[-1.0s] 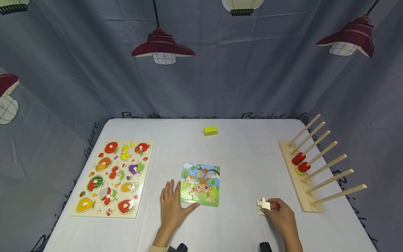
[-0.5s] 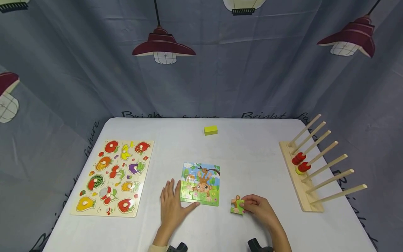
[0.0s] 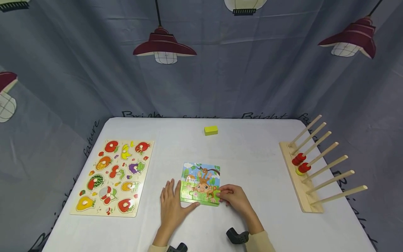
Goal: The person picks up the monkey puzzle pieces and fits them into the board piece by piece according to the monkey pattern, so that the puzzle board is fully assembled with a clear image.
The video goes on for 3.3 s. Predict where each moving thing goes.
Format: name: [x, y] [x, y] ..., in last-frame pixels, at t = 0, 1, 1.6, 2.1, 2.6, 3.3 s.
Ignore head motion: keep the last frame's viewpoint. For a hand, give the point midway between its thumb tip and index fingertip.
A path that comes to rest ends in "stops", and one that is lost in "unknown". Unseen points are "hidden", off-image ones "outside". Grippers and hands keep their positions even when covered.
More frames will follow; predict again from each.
right hand: [222, 194] [218, 193] [217, 193] [210, 201] [208, 207] unknown

